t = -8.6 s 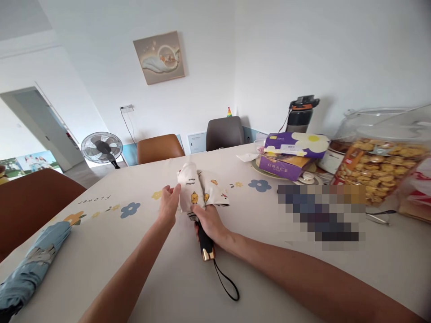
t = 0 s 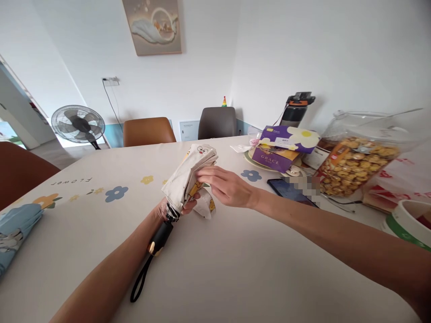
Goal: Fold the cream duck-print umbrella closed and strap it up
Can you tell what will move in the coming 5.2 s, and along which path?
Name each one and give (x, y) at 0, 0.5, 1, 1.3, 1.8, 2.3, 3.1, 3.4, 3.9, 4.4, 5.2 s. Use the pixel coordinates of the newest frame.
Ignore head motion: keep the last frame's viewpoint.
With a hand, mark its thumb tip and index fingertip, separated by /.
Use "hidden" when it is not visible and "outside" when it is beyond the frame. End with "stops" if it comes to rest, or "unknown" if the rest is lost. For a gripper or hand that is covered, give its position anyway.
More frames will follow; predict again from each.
cream duck-print folding umbrella: (183, 188) (202, 198) (214, 219) (215, 219) (218, 192) (210, 197) (216, 198) (217, 197) (208, 185) (206, 163) (183, 165)
left hand: (193, 188)/(196, 194) (208, 201)/(213, 213) (222, 223)/(225, 236) (231, 226)/(239, 233) (221, 200)/(223, 173) (208, 214)/(206, 203) (199, 193)/(207, 181) (204, 199)/(211, 177) (198, 195)/(195, 185) (207, 189)/(196, 176) (185, 184)/(180, 176)
right hand: (212, 185)/(198, 187) (229, 194)/(212, 191) (233, 205)/(222, 201) (231, 197)/(228, 200) (234, 186)/(229, 185) (219, 186)/(211, 187) (239, 223)/(227, 210) (241, 217)/(230, 208) (228, 206)/(228, 197) (219, 152)/(216, 169) (230, 208)/(235, 218)

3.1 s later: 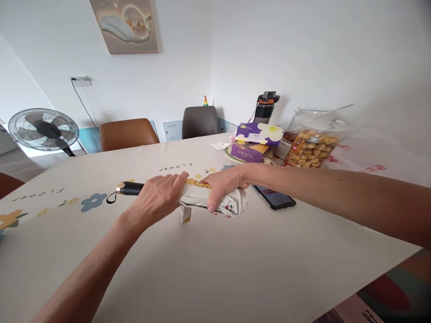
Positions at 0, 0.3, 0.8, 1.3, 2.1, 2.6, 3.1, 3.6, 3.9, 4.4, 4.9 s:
cream duck-print folding umbrella: (193, 193) (193, 192) (183, 182) (179, 161) (159, 165) (183, 192) (199, 195) (200, 176) (178, 178) (179, 176) (189, 176)
left hand: (177, 190)/(184, 178) (181, 195)/(187, 174) (175, 193)/(172, 184) (181, 185)/(171, 174) (164, 183)/(159, 177) (174, 189)/(178, 188) (181, 191)/(191, 185) (197, 204)/(196, 192) (187, 193)/(186, 187) (187, 190)/(185, 184) (181, 190)/(178, 177)
right hand: (211, 213)/(203, 204) (213, 207)/(204, 201) (200, 199)/(201, 190) (191, 150)/(190, 166) (204, 200)/(209, 209) (171, 170)/(170, 177) (192, 168)/(188, 167) (210, 157)/(208, 157) (199, 178)/(196, 184) (191, 183)/(197, 189) (187, 184)/(190, 187)

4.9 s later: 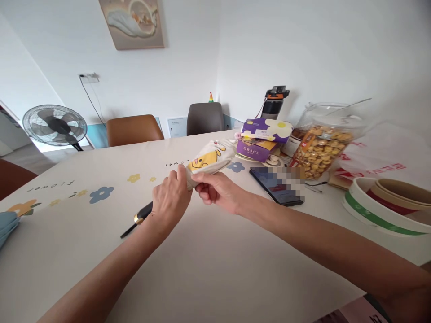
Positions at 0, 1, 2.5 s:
cream duck-print folding umbrella: (194, 170) (187, 196) (179, 214)
left hand: (186, 184)/(183, 172) (186, 219)/(178, 211) (168, 232)/(163, 209)
right hand: (193, 178)/(195, 181) (200, 202)/(203, 205) (205, 231)/(208, 226)

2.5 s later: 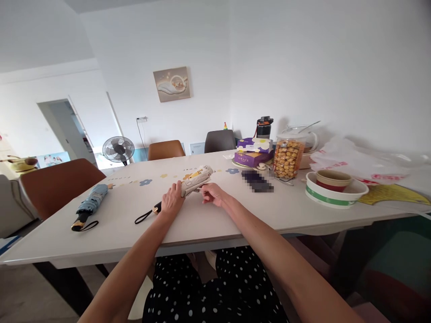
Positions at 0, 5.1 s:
right hand: (201, 191)/(203, 189) (224, 267)/(219, 266)

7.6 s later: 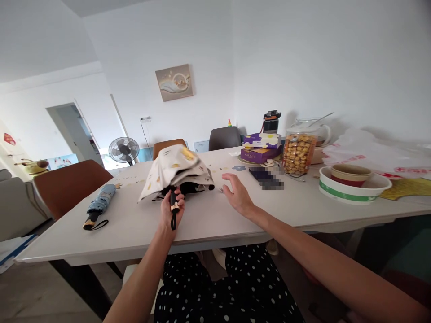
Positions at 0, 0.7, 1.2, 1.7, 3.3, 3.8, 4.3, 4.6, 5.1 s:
cream duck-print folding umbrella: (175, 170) (173, 162) (181, 166) (190, 169) (201, 176) (201, 176) (200, 172) (200, 168) (194, 168)
left hand: (176, 190)/(179, 188) (179, 180)/(181, 184) (196, 187)/(198, 187) (199, 188)/(198, 199) unknown
right hand: (227, 185)/(222, 178) (230, 184)/(228, 181) (197, 197)/(200, 194) (196, 201)/(197, 201) (203, 198)/(206, 197) (203, 198)/(206, 197) unknown

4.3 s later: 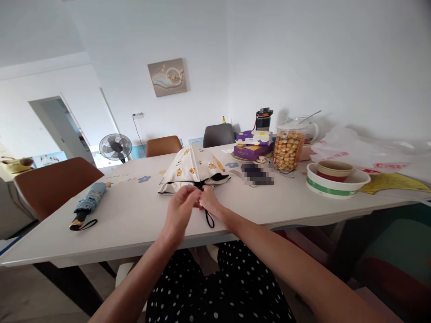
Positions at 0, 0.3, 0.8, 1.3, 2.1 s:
left hand: (191, 200)/(193, 197) (183, 186)/(189, 175) (183, 184)/(188, 182) (181, 182)/(182, 193) (191, 185)/(196, 189)

